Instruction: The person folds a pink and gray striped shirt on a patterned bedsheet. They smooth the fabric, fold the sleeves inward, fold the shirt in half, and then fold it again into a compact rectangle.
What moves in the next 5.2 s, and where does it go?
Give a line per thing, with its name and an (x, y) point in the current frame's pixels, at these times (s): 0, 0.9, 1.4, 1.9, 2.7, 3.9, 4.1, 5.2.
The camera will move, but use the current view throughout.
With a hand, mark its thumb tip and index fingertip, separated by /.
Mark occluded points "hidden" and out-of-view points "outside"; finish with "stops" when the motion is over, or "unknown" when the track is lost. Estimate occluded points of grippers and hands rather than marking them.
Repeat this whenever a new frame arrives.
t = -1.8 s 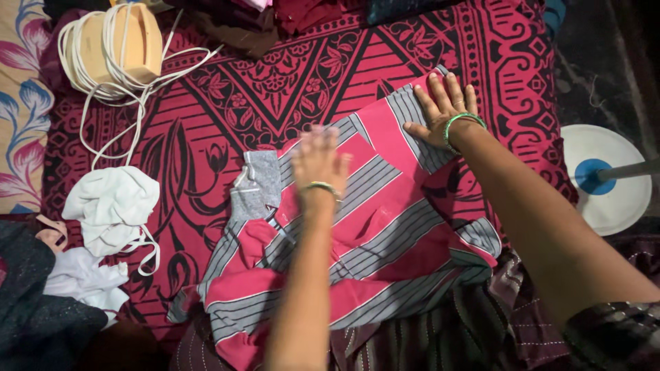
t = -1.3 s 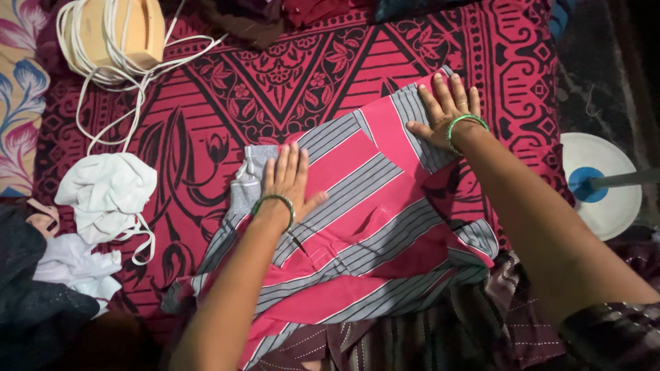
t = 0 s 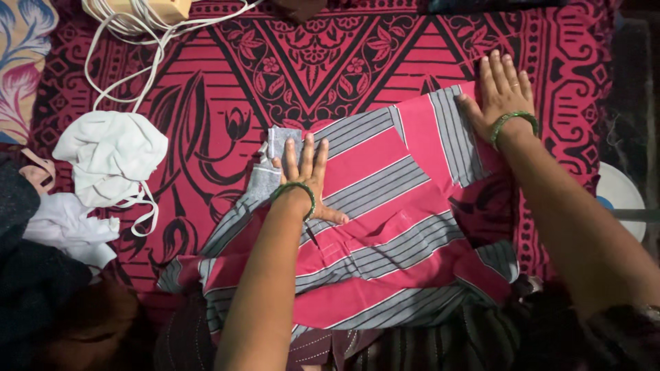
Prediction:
pink and gray striped shirt: (361, 227) (361, 227) (361, 227) (357, 249) (396, 303) outside outside outside
left hand: (344, 226)/(323, 140) (346, 215)/(327, 127) (348, 210)/(327, 128) (362, 313)/(356, 271) (547, 303)/(521, 241) (155, 365)/(141, 370) outside outside/(529, 370)
right hand: (455, 97)/(484, 56) (468, 82)/(497, 39) (450, 123)/(479, 90) (511, 239)/(499, 208) (570, 204)/(560, 201) outside outside (531, 323)/(542, 301)

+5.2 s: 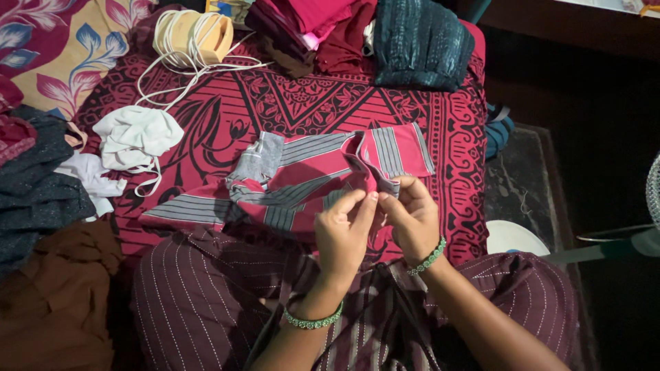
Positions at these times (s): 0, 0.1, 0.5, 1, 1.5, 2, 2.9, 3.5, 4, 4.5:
pink and gray striped shirt: (309, 180) (309, 179) (306, 180) (305, 176) (300, 174) (338, 126) (414, 62) (419, 42) (508, 24) (503, 19)
left hand: (372, 195)/(373, 196) (374, 196)/(372, 196) (381, 202)/(372, 192) (375, 204)/(373, 193) (362, 170)/(352, 155) (293, 45)/(305, 41) (363, 115)/(357, 96) (343, 76)/(338, 68) (460, 112)/(448, 82) (466, 109)/(451, 109)
right hand: (385, 196)/(389, 185) (388, 194)/(390, 186) (393, 197)/(385, 183) (383, 207)/(388, 191) (393, 139)/(401, 124) outside outside outside outside outside

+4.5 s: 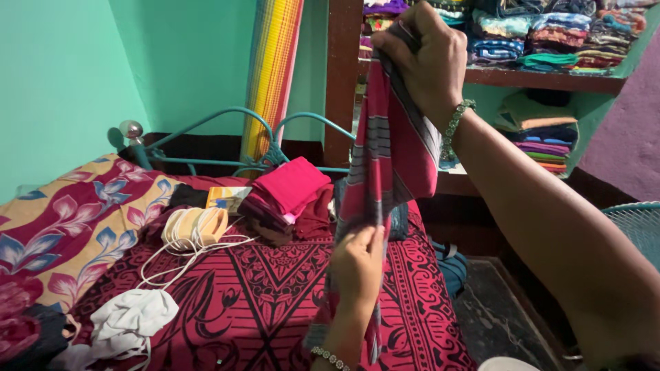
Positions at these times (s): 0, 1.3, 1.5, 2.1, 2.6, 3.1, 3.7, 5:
pink and gray striped shirt: (376, 185) (346, 212) (342, 229) (362, 304) (330, 329) (371, 291) (373, 296) (404, 311)
left hand: (384, 229)/(377, 230) (285, 227)/(290, 218) (266, 233)/(271, 227) (303, 261)/(305, 255) (363, 274)/(363, 274) (364, 304)/(354, 279) (401, 357)/(386, 336) (359, 357)/(371, 333)
right hand: (378, 40)/(403, 31) (447, 73)/(461, 78) (450, 106)/(463, 113) (473, 217)/(472, 228) (378, 276)/(367, 258) (391, 249)/(392, 245) (424, 228)/(426, 223) (483, 279)/(476, 271)

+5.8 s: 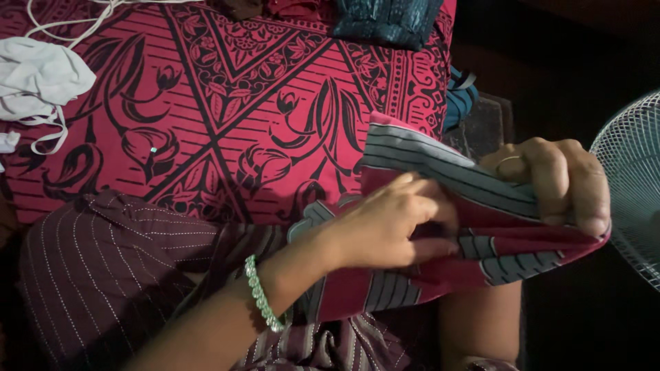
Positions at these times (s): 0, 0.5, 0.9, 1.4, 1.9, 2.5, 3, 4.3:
pink and gray striped shirt: (459, 232) (446, 228) (443, 221) (418, 176) (430, 180) (423, 183) (402, 186) (314, 189)
left hand: (450, 255)/(450, 232) (369, 242)/(354, 217) (326, 204)/(333, 196) (333, 102)/(332, 103) (375, 233)/(360, 183) (338, 219)/(337, 175) (277, 175)/(276, 160) outside
right hand: (593, 235)/(599, 236) (614, 223)/(620, 222) (626, 213)/(627, 206) (571, 137)/(559, 141) (558, 118)/(558, 124) (543, 118)/(546, 116) (531, 130)/(537, 125) (553, 95)/(533, 96)

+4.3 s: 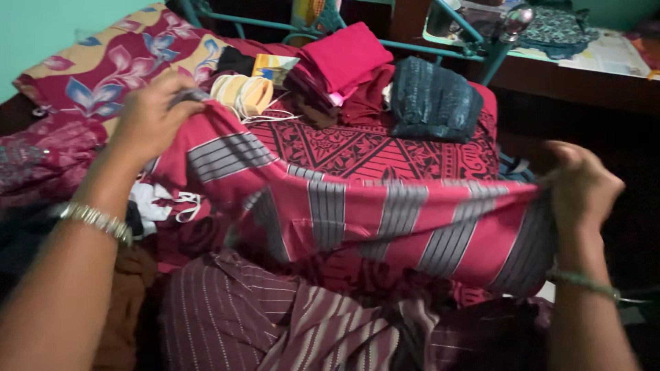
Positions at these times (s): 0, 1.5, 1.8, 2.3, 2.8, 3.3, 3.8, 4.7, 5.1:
pink and gray striped shirt: (356, 222) (347, 197) (356, 197) (353, 191) (362, 183) stops
left hand: (200, 106)/(193, 91) (255, 210)/(249, 217) (279, 156)/(267, 162) (276, 132)/(265, 133) (362, 177)/(362, 157) (347, 169)/(340, 144) (330, 204)/(321, 179) (325, 202)/(314, 178) (319, 197)/(310, 175)
right hand: (568, 152)/(554, 153) (470, 222)/(467, 231) (479, 187)/(494, 202) (478, 184)/(489, 192) (352, 172)/(362, 153) (480, 201)/(500, 199) (350, 186)/(375, 167) (507, 233)/(537, 230) (440, 227)/(466, 205)

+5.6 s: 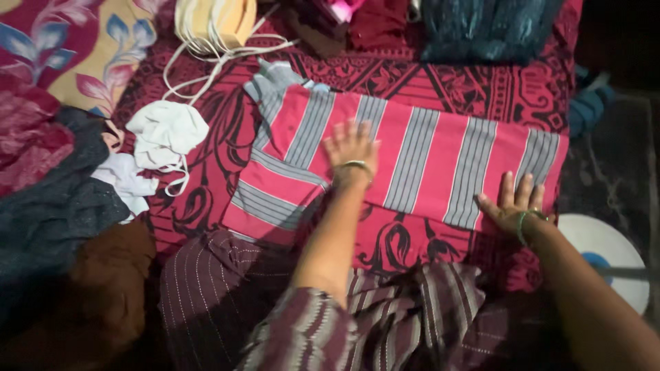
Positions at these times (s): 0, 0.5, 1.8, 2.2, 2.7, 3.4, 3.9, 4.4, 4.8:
left hand: (377, 143)/(363, 121) (292, 184)/(250, 167) (303, 196)/(256, 152) (307, 192)/(258, 152) (303, 192)/(256, 150) (305, 186)/(255, 148) unknown
right hand: (478, 199)/(511, 174) (496, 210)/(493, 180) (288, 187)/(271, 161) (271, 103)/(265, 70) (284, 185)/(274, 157) (306, 118)/(310, 84) (345, 128)/(350, 98) (384, 102)/(403, 73) (372, 141)/(387, 112)

